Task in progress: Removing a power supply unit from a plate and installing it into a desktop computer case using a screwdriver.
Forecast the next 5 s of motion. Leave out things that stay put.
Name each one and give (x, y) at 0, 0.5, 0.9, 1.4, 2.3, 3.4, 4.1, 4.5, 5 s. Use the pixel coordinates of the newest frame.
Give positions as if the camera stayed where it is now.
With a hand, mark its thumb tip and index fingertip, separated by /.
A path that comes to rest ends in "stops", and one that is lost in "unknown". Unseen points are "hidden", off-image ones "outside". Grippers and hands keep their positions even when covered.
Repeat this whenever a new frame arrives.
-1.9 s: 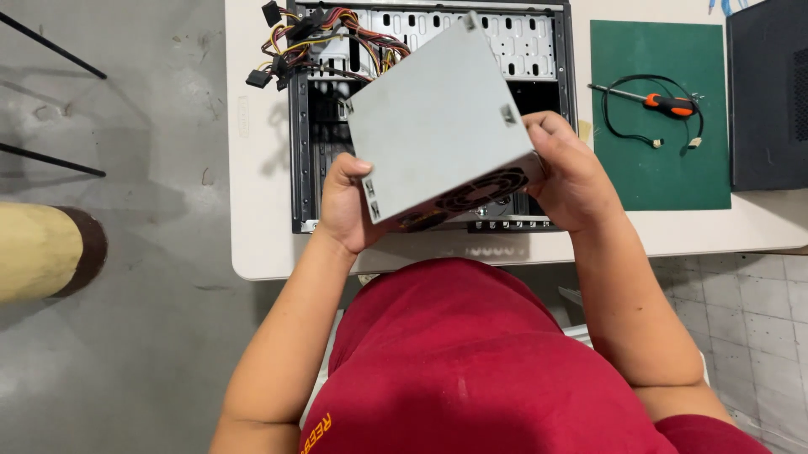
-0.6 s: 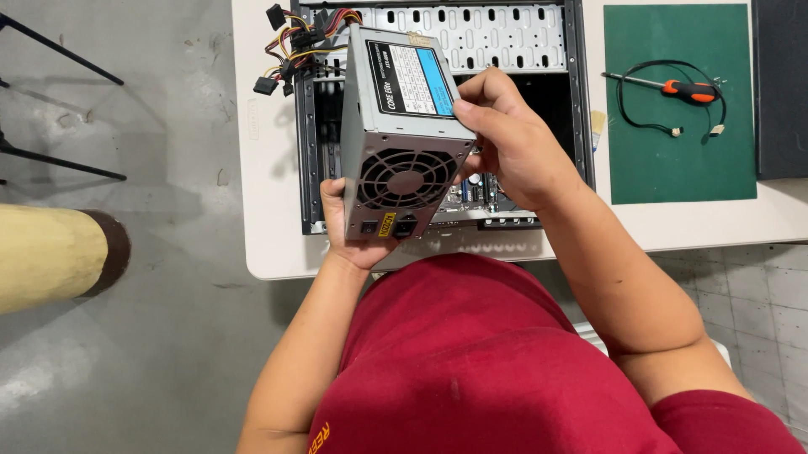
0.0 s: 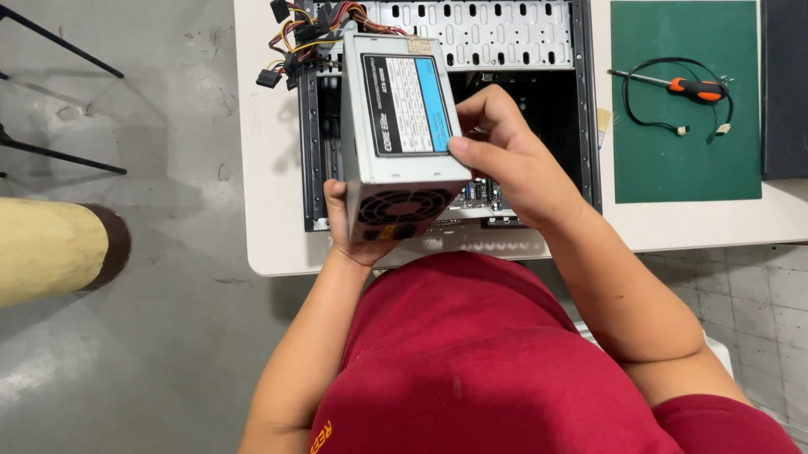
gray power supply unit with cables: (401, 132) (392, 150) (392, 166) (398, 181) (403, 147) (387, 161) (356, 153) (350, 160) (350, 161)
left hand: (344, 183)/(406, 158) (341, 193)/(405, 140) (342, 203)/(413, 135) (344, 201)/(413, 151) (349, 160)/(387, 154) (342, 118)/(332, 96) (346, 136)/(316, 95) (334, 143)/(319, 108) (332, 153)/(289, 121)
right hand: (455, 144)/(457, 126) (458, 189)/(449, 148) (457, 210)/(449, 164) (453, 229)/(453, 188) (444, 252)/(408, 81) (397, 231)/(397, 154) (357, 216)/(357, 144) (350, 220)/(347, 148) (339, 178)/(353, 103)

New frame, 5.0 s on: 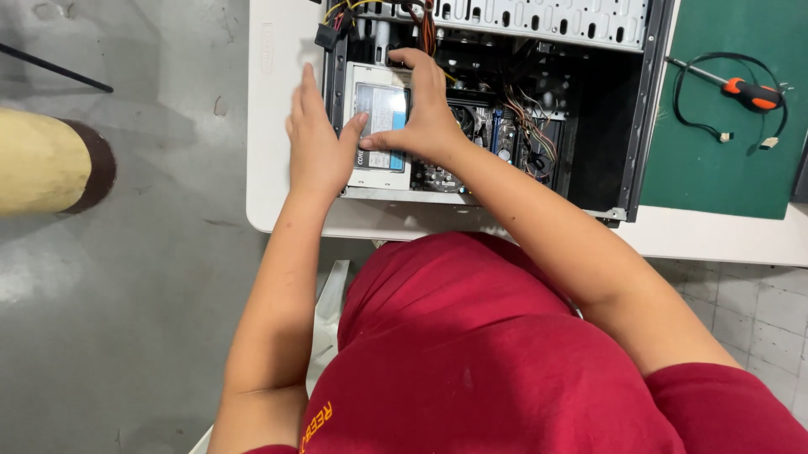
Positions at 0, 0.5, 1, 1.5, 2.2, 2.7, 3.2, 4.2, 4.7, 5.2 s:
left hand: (361, 115)/(315, 69) (356, 114)/(324, 72) (366, 118)/(321, 72) (366, 124)/(325, 72) (373, 135)/(321, 88) (356, 130)/(321, 88) (335, 123)/(321, 81) (339, 119)/(313, 85) (400, 198)/(320, 165) (394, 193)/(332, 161)
right hand: (364, 144)/(392, 59) (364, 140)/(384, 66) (362, 104)/(380, 55) (361, 102)/(379, 53) (361, 90)/(389, 61) (363, 71)/(368, 63) (374, 86)/(380, 81) (375, 89)/(378, 78) (366, 78)/(402, 97) (372, 83)/(419, 95)

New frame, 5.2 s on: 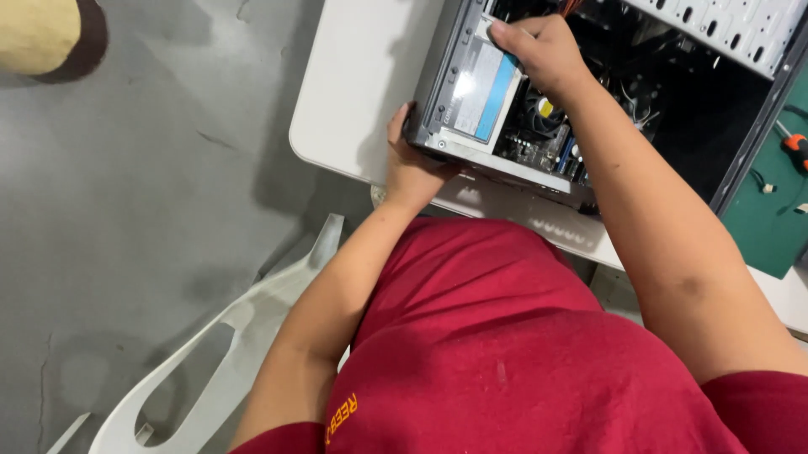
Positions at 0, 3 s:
gray power supply unit with cables: (480, 88) (471, 115)
open black desktop computer case: (606, 76) (571, 114)
left hand: (468, 153)/(411, 100) (576, 74)/(606, 40)
right hand: (489, 23)/(536, 53) (686, 227)/(672, 245)

